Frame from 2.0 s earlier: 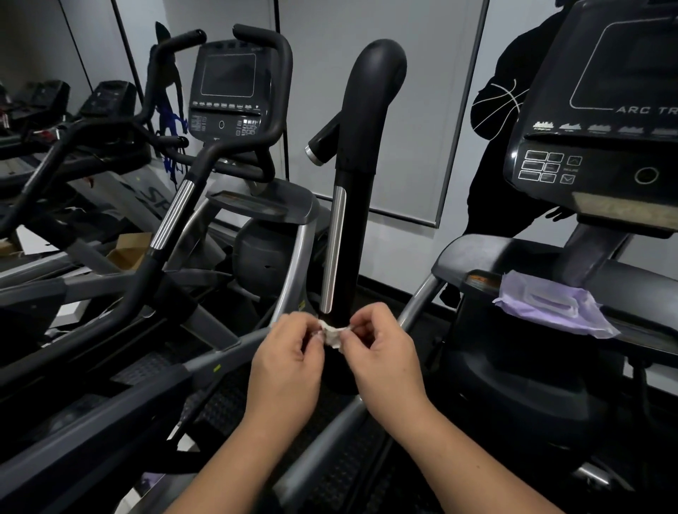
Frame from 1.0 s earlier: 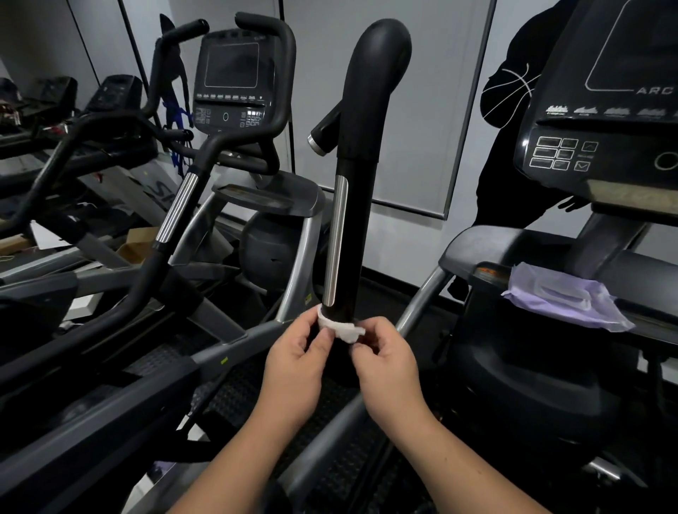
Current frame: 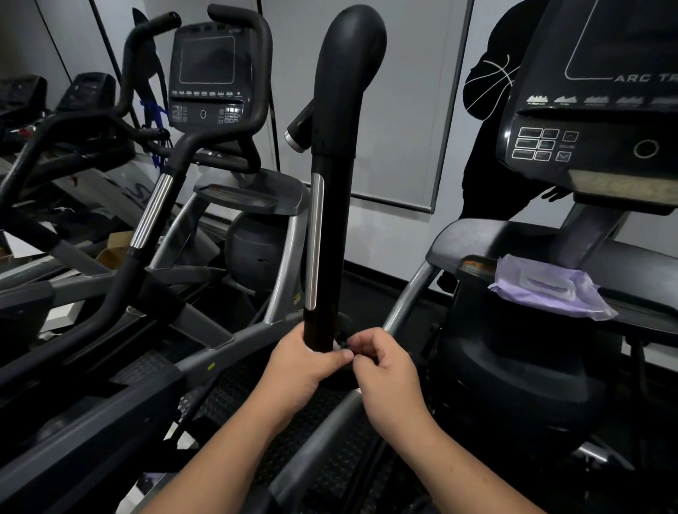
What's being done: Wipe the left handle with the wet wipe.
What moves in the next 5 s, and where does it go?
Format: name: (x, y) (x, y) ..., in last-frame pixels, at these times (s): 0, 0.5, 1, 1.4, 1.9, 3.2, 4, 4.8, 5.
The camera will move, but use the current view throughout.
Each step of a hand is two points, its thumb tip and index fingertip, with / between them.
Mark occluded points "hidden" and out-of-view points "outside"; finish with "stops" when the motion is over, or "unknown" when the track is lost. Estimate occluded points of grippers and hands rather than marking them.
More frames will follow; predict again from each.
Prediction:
crumpled white wet wipe: (312, 342) (309, 343) (310, 365) (311, 370) (318, 369) (357, 373) (354, 357) (362, 378) (361, 379)
left hand: (356, 353)/(338, 343) (353, 340)/(336, 335) (333, 383)/(329, 341) (319, 370)/(322, 333) (330, 382)/(311, 331) (342, 347)/(330, 345) (343, 348)/(334, 343) (343, 346)/(333, 343) (345, 343)/(331, 343)
right hand: (355, 360)/(342, 347) (365, 362)/(352, 349) (354, 382)/(339, 368) (344, 403)/(331, 383) (316, 380)/(305, 367) (357, 381)/(345, 362) (361, 360)/(346, 362) (365, 375)/(361, 369) (367, 373)/(364, 371)

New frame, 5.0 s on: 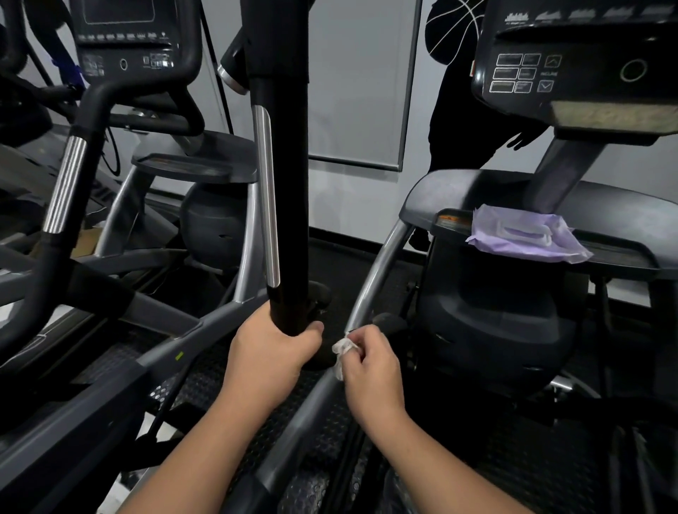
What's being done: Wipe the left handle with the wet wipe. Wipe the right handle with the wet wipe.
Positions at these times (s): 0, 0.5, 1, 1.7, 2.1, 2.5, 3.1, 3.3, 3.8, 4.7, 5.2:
crumpled white wet wipe: (343, 353) (370, 333) (370, 354) (363, 330) (370, 325) (369, 327) (361, 336) (363, 335) outside hidden hidden
left hand: (321, 319)/(305, 321) (356, 374)/(360, 361) (345, 351)/(342, 329) (347, 345)/(341, 334) (340, 349)/(336, 334) (343, 348)/(338, 331) (345, 348)/(344, 335) (343, 346)/(341, 336) (565, 335)/(542, 321) unknown
right hand: (348, 346)/(345, 344) (370, 335)/(375, 339) (363, 355)/(360, 347) (371, 333)/(366, 333) (378, 319)/(372, 323) (378, 330)/(373, 332) (366, 338)/(366, 344) (368, 338)/(372, 339) outside unknown

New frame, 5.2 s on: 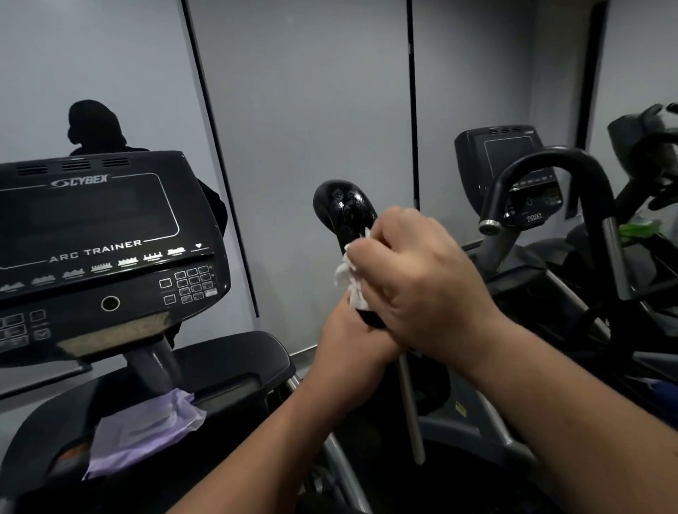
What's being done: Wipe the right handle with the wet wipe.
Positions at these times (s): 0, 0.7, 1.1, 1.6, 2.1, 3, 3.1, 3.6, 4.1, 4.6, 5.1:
crumpled white wet wipe: (353, 279) (344, 256) (355, 255) (376, 275) (384, 228) (394, 245) (392, 228) (398, 264) (353, 209) (344, 201) (335, 202)
left hand: (413, 321)/(405, 307) (417, 321)/(401, 303) (416, 319)/(405, 299) (414, 318)/(403, 299) (415, 320)/(410, 294) (412, 317)/(400, 286) (414, 316)/(397, 291) (410, 322)/(401, 290) (413, 321)/(397, 292) (413, 317)/(394, 296) (412, 320)/(393, 290)
right hand: (366, 261)/(370, 264) (366, 242)/(370, 247) (376, 248)/(372, 244) (393, 276)/(387, 270) (387, 229)/(387, 230) (380, 250)/(392, 249) (381, 238)/(393, 228) (383, 263)/(395, 269) (372, 205)/(358, 205) (357, 191)/(344, 194) (338, 188)/(334, 196)

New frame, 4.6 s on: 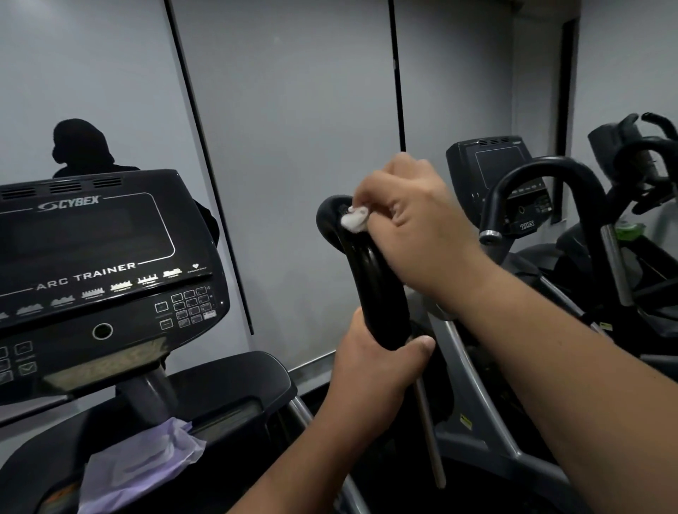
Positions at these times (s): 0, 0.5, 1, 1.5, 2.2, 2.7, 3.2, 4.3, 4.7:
crumpled white wet wipe: (355, 219) (346, 220) (345, 215) (354, 205) (356, 200) (352, 223) (337, 244) (386, 271) (397, 271)
left hand: (431, 337)/(409, 316) (429, 340)/(408, 309) (423, 307)/(383, 303) (408, 288)/(393, 293) (416, 285)/(404, 279) (414, 285)/(398, 291) (418, 337)/(405, 310) (409, 331)/(398, 303) (410, 333)/(404, 302)
right hand: (368, 209)/(355, 212) (350, 207)/(345, 214) (357, 203)/(350, 207) (362, 192)/(351, 197) (368, 200)/(353, 200) (368, 216)/(353, 219) (348, 236)/(348, 237) (398, 269)/(391, 270) (407, 276)/(404, 276)

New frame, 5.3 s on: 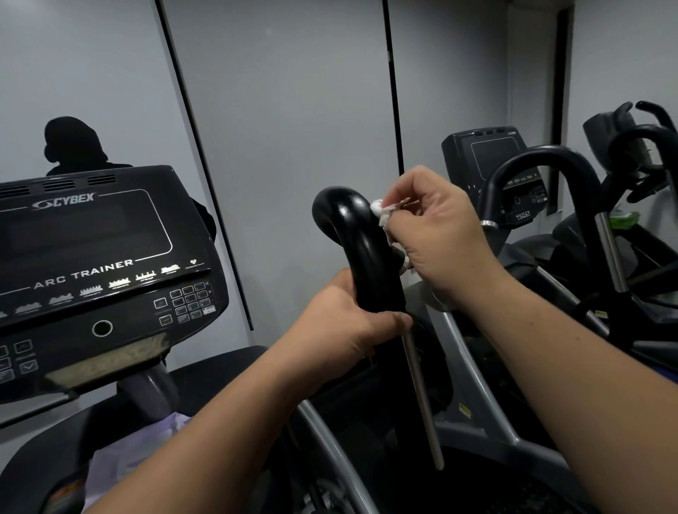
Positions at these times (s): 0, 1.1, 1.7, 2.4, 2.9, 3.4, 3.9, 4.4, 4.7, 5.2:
crumpled white wet wipe: (382, 212) (369, 234) (330, 192) (343, 195) (354, 198) (331, 185) (317, 199) (336, 198) (363, 193) (372, 190)
left hand: (410, 316)/(396, 283) (410, 314)/(395, 288) (411, 315)/(401, 281) (410, 314)/(395, 283) (347, 198)/(359, 193) (338, 177)/(333, 196) (319, 203)/(319, 208) (336, 198)/(339, 203) (346, 194)/(361, 196) (361, 177)/(368, 186)
right hand: (386, 212)/(388, 212) (388, 235)/(374, 236) (340, 181)/(326, 189) (318, 179)/(303, 195) (361, 220)/(363, 197) (347, 234)/(368, 204) (348, 234)/(368, 204) stops

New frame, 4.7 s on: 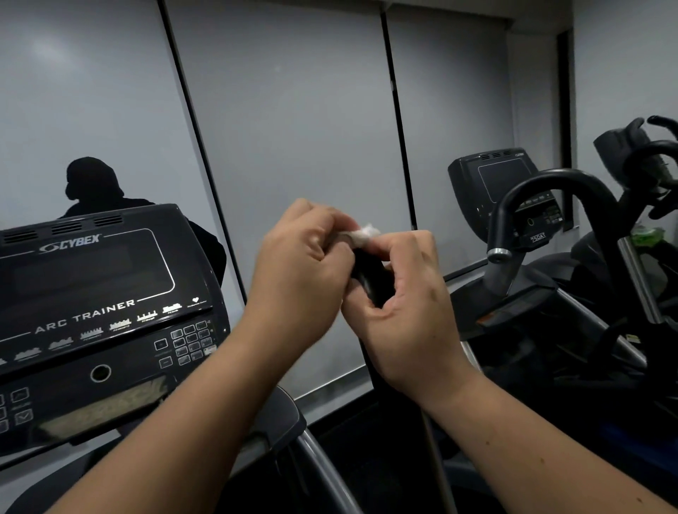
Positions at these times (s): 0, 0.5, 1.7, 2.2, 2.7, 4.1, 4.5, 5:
crumpled white wet wipe: (360, 235) (371, 230) (346, 220) (360, 221) (366, 235) (353, 226) (350, 224) (344, 221)
left hand: (343, 236)/(358, 239) (358, 217)/(366, 226) (380, 270)/(344, 242) (380, 271)/(347, 241) (378, 272)/(344, 239) (378, 273)/(345, 243) stops
right hand: (348, 280)/(364, 246) (350, 281)/(365, 250) (345, 220)/(354, 226) (349, 224)/(357, 223) (351, 238)/(362, 240) (344, 232)/(346, 235) (345, 231)/(346, 231) (344, 227)/(343, 223)

